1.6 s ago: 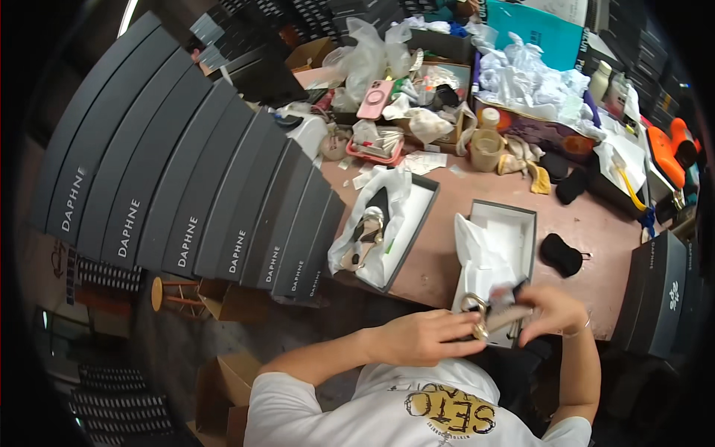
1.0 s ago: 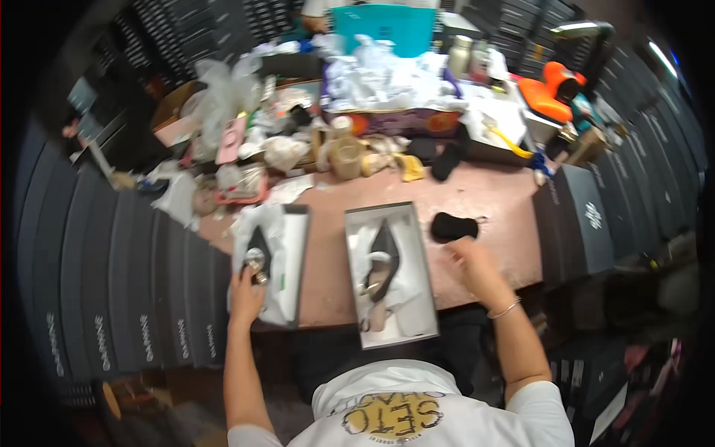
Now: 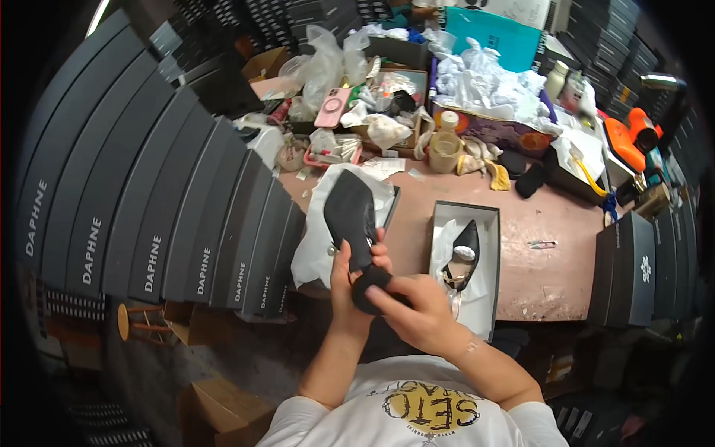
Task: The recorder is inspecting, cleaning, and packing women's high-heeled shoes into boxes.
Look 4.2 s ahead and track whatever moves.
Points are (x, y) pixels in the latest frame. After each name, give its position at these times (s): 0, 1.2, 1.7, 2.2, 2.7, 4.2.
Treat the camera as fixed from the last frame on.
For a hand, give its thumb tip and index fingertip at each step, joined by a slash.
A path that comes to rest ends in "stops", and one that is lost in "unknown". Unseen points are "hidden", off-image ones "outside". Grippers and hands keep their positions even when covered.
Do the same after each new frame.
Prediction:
black pointed high-heeled shoe: (461, 263) (503, 254) (562, 271) (574, 257) (567, 266) (478, 283)
black polishing sponge: (370, 289) (528, 256) stops
white translucent shoe bag: (447, 248) (447, 248) (457, 266) (415, 262) (506, 238) (498, 234)
left hand: (340, 242)/(374, 233) (430, 274)/(421, 245) (423, 252)/(426, 246) (358, 247)/(364, 232) (456, 207)/(457, 199) (464, 291)/(466, 284)
right hand: (402, 315)/(385, 298) (502, 291)/(496, 275) (558, 276)/(569, 252) (531, 287)/(556, 253) (578, 289)/(564, 284) (468, 309)/(473, 283)

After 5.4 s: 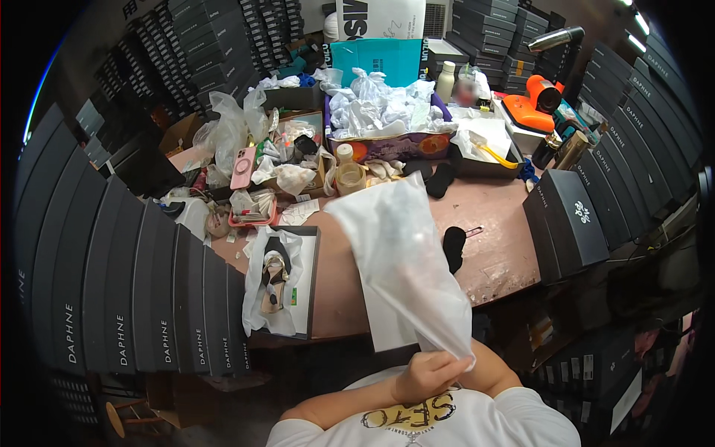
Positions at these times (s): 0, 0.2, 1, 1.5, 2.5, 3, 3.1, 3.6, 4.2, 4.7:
black pointed high-heeled shoe: (274, 274) (274, 274) (274, 274) (274, 274) (271, 272) (357, 278) (368, 288) (441, 281) (402, 304) hidden
white translucent shoe bag: (402, 257) (411, 261) (449, 284) (514, 258) (347, 293) (373, 305) stops
white translucent shoe bag: (266, 288) (266, 288) (266, 288) (266, 288) (272, 265) (296, 238) (312, 212) (362, 182) (354, 241) (407, 258)
left hand: (452, 365)/(464, 354) (438, 381)/(434, 347) (415, 321)/(427, 280) (389, 256)/(392, 246) (277, 283)/(260, 270) (358, 325)/(345, 281) (334, 266)/(302, 223) (338, 199)/(318, 201) (355, 288)/(366, 270) (417, 345)/(434, 329)
right hand: (411, 268)/(396, 262) (399, 280)/(393, 267) (439, 318)/(439, 292) (493, 293)/(491, 270) (366, 332)/(361, 295) (368, 325)/(372, 278) (384, 331)/(381, 283) (457, 323)/(434, 282) (415, 291)/(391, 303) (418, 249)/(397, 244)

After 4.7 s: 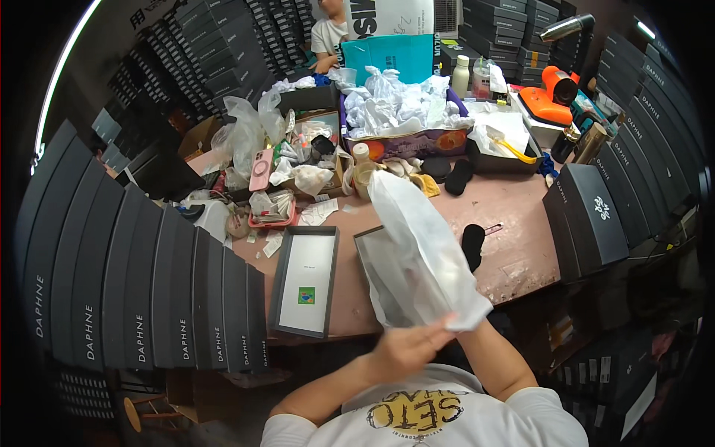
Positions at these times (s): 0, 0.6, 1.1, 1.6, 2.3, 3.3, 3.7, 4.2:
gray shoebox base: (385, 285) (385, 285) (385, 285) (385, 285) (412, 298) hidden hidden hidden
gray shoebox lid: (305, 280) (305, 280) (305, 280) (305, 280) (401, 284) hidden hidden hidden
white translucent shoe bag: (425, 255) (326, 261) (427, 278) (405, 289) hidden hidden hidden hidden
gray shoebox base: (56, 240) (56, 240) (56, 240) (56, 240) (56, 240) (56, 240) (52, 257) (395, 338)
gray shoebox lid: (36, 223) (36, 223) (36, 223) (36, 223) (36, 223) (36, 223) (38, 229) (379, 261)
left hand: (435, 343)/(451, 327) (303, 303)/(280, 270) (442, 254)/(430, 232) (356, 303)/(340, 286) (373, 306)/(372, 296) (414, 340)/(411, 315) (411, 346)/(410, 321) (302, 285)/(327, 255)
right hand: (440, 246)/(419, 241) (390, 361)/(376, 338) (439, 319)/(464, 254) (399, 264)/(393, 240) (422, 285)/(431, 282) (366, 221)/(304, 164) (69, 282)/(42, 294) (444, 343)/(444, 340)

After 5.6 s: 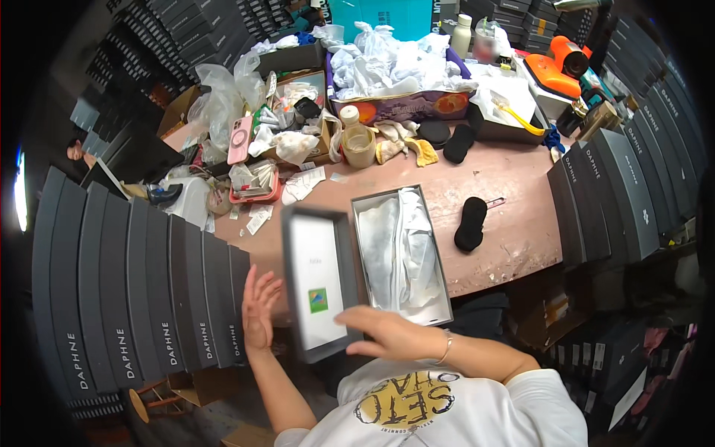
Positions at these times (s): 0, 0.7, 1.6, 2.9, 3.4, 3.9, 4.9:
gray shoebox lid: (320, 283) (293, 335) stops
white translucent shoe bag: (417, 251) (413, 250) (388, 255) (337, 301) (187, 277) (294, 257) (294, 257)
black pointed high-heeled shoe: hidden hidden hidden hidden (399, 221) (390, 267) (359, 282)
crumpled white paper stuffing: hidden hidden hidden hidden (414, 221) (390, 269) hidden
left hand: (255, 300)/(258, 269) (390, 263)/(396, 231) (371, 314)/(364, 293) (268, 270)/(261, 249) (173, 344)/(185, 337) (372, 282)/(374, 257) (364, 311)/(364, 280)
right hand: (358, 345)/(348, 316) (432, 285)/(431, 280) (395, 292)/(386, 258) (405, 306)/(400, 281) (452, 221)/(449, 223) (402, 223)/(406, 223) (413, 278)/(414, 263)

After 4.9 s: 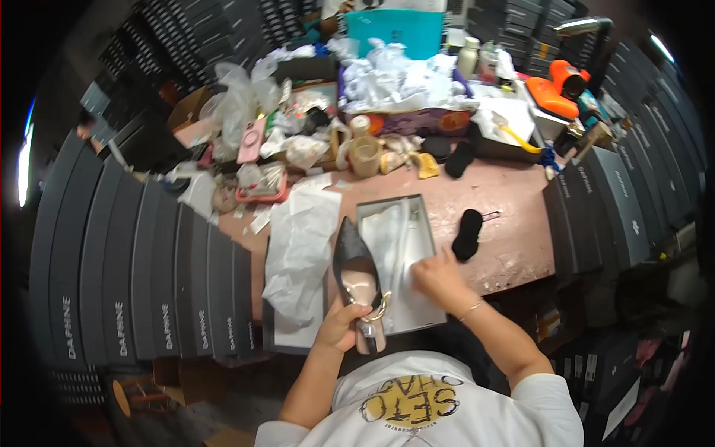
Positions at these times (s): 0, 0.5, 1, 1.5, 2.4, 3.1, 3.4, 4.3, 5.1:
black pointed high-heeled shoe: (357, 282) (338, 272) (330, 302) (358, 305) (351, 293) (334, 299) (336, 327) (362, 302) (308, 272)
crumpled white paper stuffing: hidden hidden (408, 305) (408, 305) (408, 305) (408, 305) (408, 305) hidden (306, 261)
left hand: (361, 310)/(362, 281) (319, 295)/(346, 273) (306, 274)/(314, 265) (332, 257)/(345, 244) (322, 278)/(340, 263) (319, 288)/(326, 270) (300, 307)/(330, 293) (370, 336)/(357, 298) (318, 305)/(296, 274)
right hand: (409, 281)/(411, 266) (330, 291)/(344, 284) (319, 324)/(331, 304) (359, 308)/(356, 291) (333, 300)/(343, 287) (325, 310)/(338, 292) (368, 372)/(356, 346) (369, 315)/(357, 299) (351, 290)/(357, 241)

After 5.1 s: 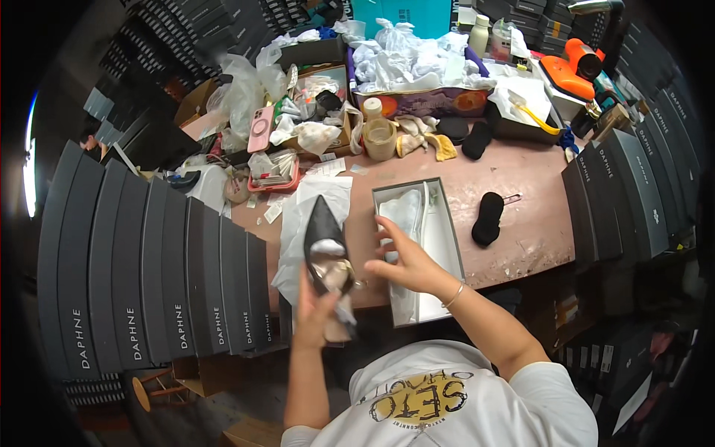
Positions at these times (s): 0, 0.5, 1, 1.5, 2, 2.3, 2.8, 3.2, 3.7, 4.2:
white translucent shoe bag: (402, 229) (392, 252) (387, 233) (455, 229) (433, 196) (252, 185) (418, 234) stops
black pointed high-heeled shoe: (328, 259) (316, 243) stops
black pointed high-heeled shoe: hidden hidden hidden hidden hidden (413, 240) (449, 145) (418, 257) (386, 263) (381, 272)
crumpled white paper stuffing: (326, 248) (316, 233) stops
left hand: (339, 294)/(316, 262) (370, 240)/(357, 218) (336, 226)/(325, 209) (426, 195)/(419, 184) (408, 179)/(400, 154) (162, 226)/(159, 212) (431, 305)/(429, 285) (378, 253)/(405, 244) (369, 274)/(402, 274) (394, 297)/(393, 279)
right hand: (374, 279)/(380, 227) (413, 292)/(407, 249) (434, 277)/(434, 239) (457, 224)/(459, 193) (430, 159)/(414, 148) (419, 239)/(412, 193) (438, 191)/(439, 165) (432, 285)/(401, 282) (415, 338)/(398, 323) (401, 301)/(399, 284)

